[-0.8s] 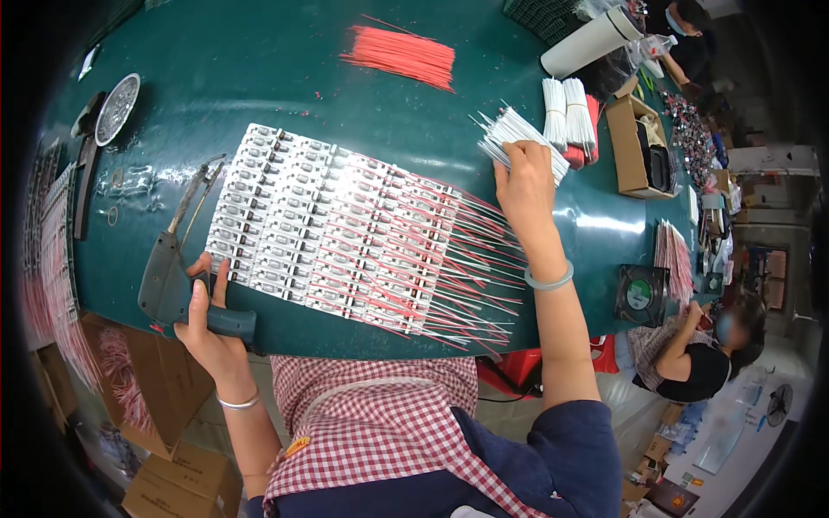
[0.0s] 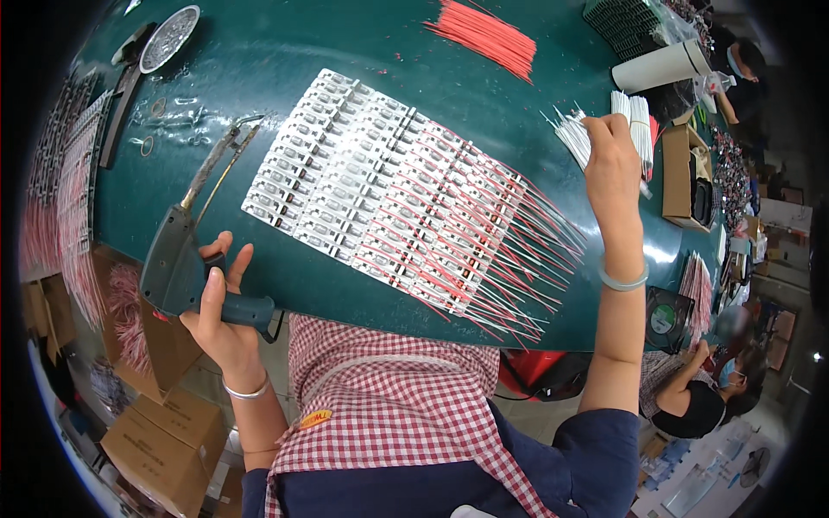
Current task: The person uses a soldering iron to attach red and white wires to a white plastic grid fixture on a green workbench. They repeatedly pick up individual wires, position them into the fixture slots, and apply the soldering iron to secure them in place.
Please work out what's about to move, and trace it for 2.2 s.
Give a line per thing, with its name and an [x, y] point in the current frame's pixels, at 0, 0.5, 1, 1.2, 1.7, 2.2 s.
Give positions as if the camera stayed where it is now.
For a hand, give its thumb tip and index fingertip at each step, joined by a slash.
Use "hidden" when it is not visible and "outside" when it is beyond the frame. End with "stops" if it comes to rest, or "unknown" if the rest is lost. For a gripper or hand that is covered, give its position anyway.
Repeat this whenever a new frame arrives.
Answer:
dark green soldering gun: [177, 253] [198, 290] [264, 333] [291, 341] [311, 339] [302, 345]
small bunch of white wires: [582, 119] [603, 149] [371, 256] stops
left hand: [212, 273]/[199, 241] [240, 318]/[222, 283] [294, 360]/[264, 329] [312, 362]/[295, 343] [324, 360]/[312, 346] [320, 364]/[306, 348]
right hand: [597, 141]/[589, 122] [539, 148]/[535, 143] [397, 269]/[378, 250] stops

